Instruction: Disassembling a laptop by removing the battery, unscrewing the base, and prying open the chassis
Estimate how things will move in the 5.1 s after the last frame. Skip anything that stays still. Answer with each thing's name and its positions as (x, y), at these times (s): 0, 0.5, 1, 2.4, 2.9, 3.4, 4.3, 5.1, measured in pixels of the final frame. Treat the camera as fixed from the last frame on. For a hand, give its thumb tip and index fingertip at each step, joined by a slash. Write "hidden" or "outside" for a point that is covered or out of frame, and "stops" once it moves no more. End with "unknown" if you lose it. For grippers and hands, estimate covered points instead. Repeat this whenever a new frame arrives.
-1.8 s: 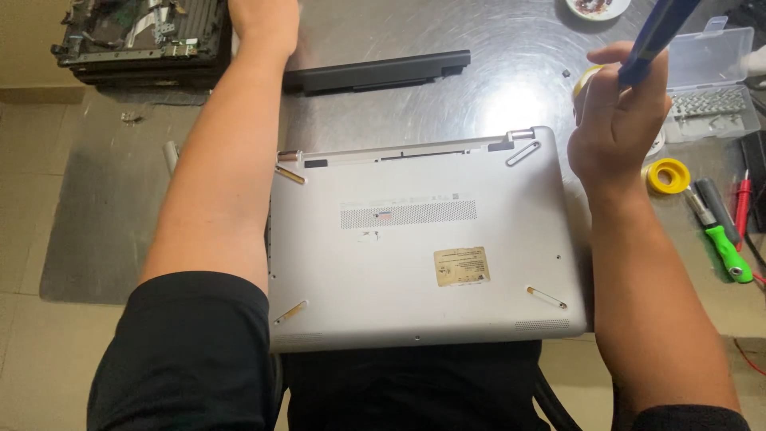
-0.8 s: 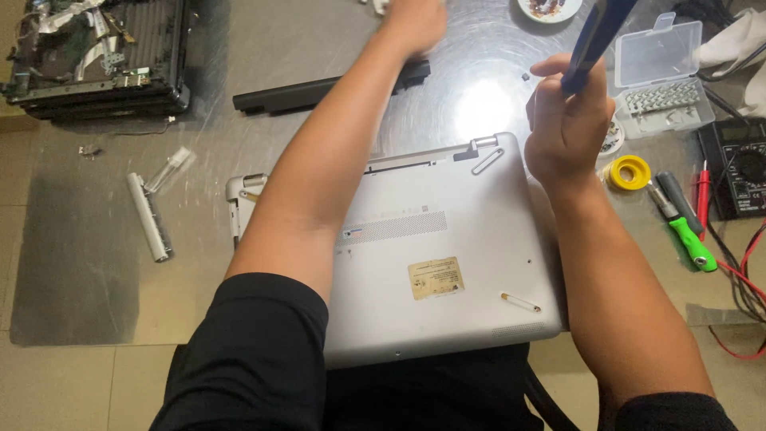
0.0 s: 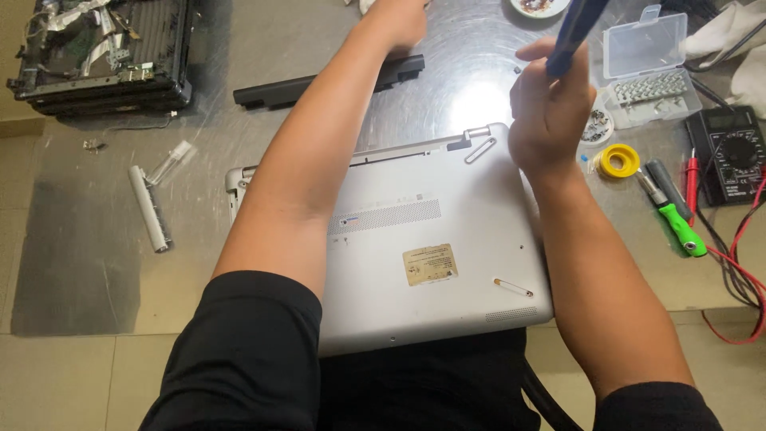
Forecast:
blue-handled screwdriver: (565, 50) (584, 51) (529, 51) (492, 97) (480, 106) (486, 107) stops
grey folding pry tool: (668, 189) (668, 189) (668, 189) (668, 189) (668, 189) (661, 186) (648, 179) (663, 148)
right hand: (541, 58)/(525, 61) (558, 59)/(544, 60) (523, 56)/(547, 47) (500, 117)/(498, 89) (489, 115)/(505, 115) (601, 103)/(613, 129) (619, 183)/(651, 185) (632, 158)/(636, 134)

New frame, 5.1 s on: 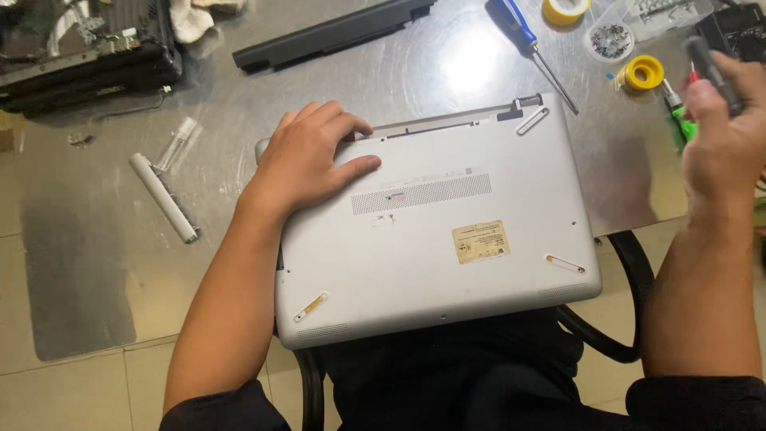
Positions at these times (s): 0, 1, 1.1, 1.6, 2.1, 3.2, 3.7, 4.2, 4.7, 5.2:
grey folding pry tool: (715, 75) (436, 103) (438, 107) (430, 84) (434, 85) (431, 83) (428, 94) (438, 111) (454, 78) (494, 33)
left hand: (375, 164)/(368, 142) (410, 119)/(412, 109) (410, 127)/(415, 115) (398, 99)/(400, 83) (398, 99)/(412, 86) (403, 96)/(398, 89) (398, 93)/(397, 91) (401, 108)/(405, 117) (412, 121)/(418, 105) (415, 124)/(413, 108)
right hand: (693, 89)/(698, 62) (455, 122)/(454, 116) (459, 121)/(454, 117) (449, 108)/(444, 88) (460, 104)/(445, 81) (450, 95)/(449, 80) (457, 125)/(453, 102) (475, 136)/(455, 126) (482, 72)/(492, 62) (507, 39)/(494, 37)

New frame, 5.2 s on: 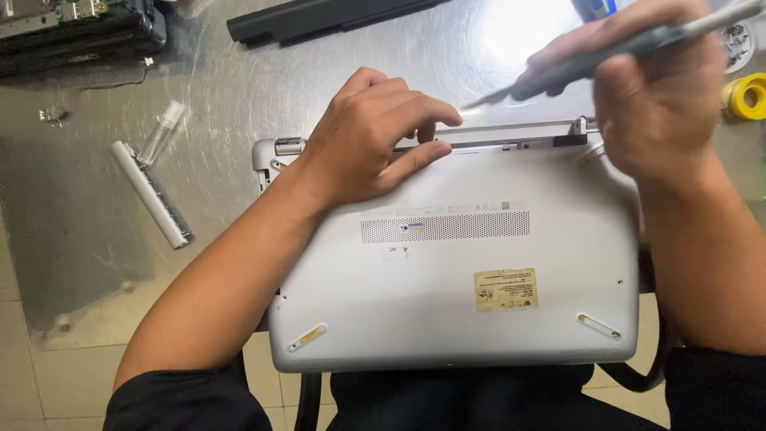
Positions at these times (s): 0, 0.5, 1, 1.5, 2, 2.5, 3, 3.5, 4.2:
grey folding pry tool: (592, 62) (595, 44) (545, 111) (505, 122) (498, 119) (514, 101) (533, 83) (524, 103) (500, 115)
left hand: (449, 147)/(451, 129) (446, 150)/(441, 143) (429, 124)/(454, 84) (364, 40)/(342, 4) (362, 44)/(342, 10) (398, 72)/(396, 39) (414, 77)/(413, 62) stops
right hand: (606, 64)/(582, 45) (597, 46)/(583, 34) (559, 104)/(539, 108) (523, 101)/(500, 120) (509, 105)/(483, 118) (519, 110)/(500, 112) (508, 112)/(523, 105) (510, 100)/(531, 91) (508, 110)/(500, 106)

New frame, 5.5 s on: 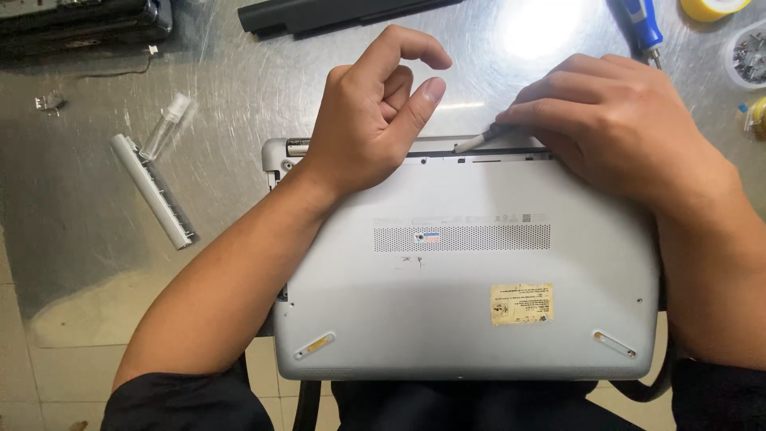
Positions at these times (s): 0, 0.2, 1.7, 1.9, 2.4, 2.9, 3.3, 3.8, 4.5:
grey folding pry tool: (500, 128) (502, 129) (510, 133) (492, 153) (508, 102) (499, 120) (505, 120) (587, 65) (669, 10)
left hand: (439, 86)/(440, 73) (440, 86)/(441, 73) (476, 153)/(488, 119) (478, 180)/(481, 148) (469, 129)/(478, 104) (480, 155)/(480, 127) (474, 146)/(473, 119) (466, 131)/(477, 117) (466, 130)/(474, 117)
right hand: (527, 110)/(503, 119) (531, 111)/(506, 118) (510, 131)/(504, 112) (495, 149)/(496, 132) (531, 91)/(562, 73) (521, 132)/(516, 81) (528, 113)/(537, 101) outside/(721, 23) (653, 27)/(694, 37)

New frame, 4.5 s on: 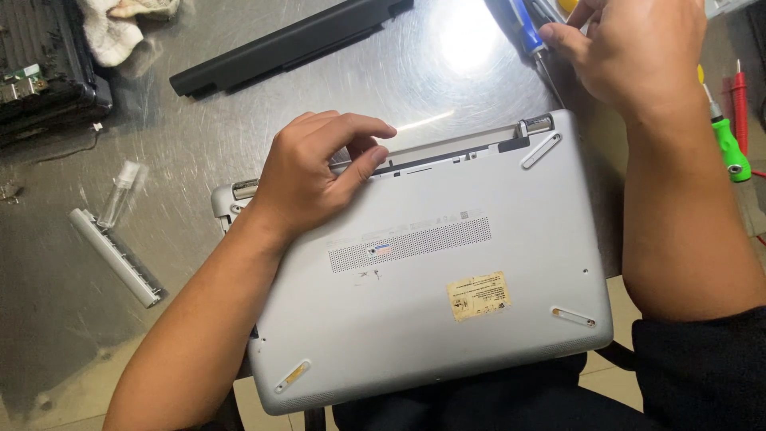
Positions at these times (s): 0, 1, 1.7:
blue-handled screwdriver: (535, 46) (555, 36) (599, 86)
left hand: (386, 150)/(389, 137) (413, 214)/(395, 191) (404, 206)/(366, 200)
right hand: (545, 30)/(580, 32) (548, 46)/(566, 46) (558, 58)/(570, 46)

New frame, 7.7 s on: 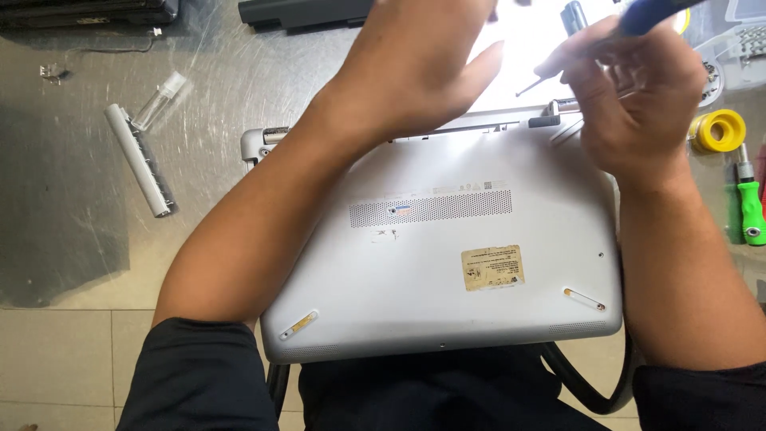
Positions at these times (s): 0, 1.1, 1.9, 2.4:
blue-handled screwdriver: (622, 29) (724, 11) (730, 16) (703, 35)
left hand: (500, 45)/(483, 28) (503, 54)/(501, 60) (515, 80)/(507, 73) (513, 77)/(523, 75)
right hand: (566, 48)/(578, 47) outside outside outside/(726, 11)

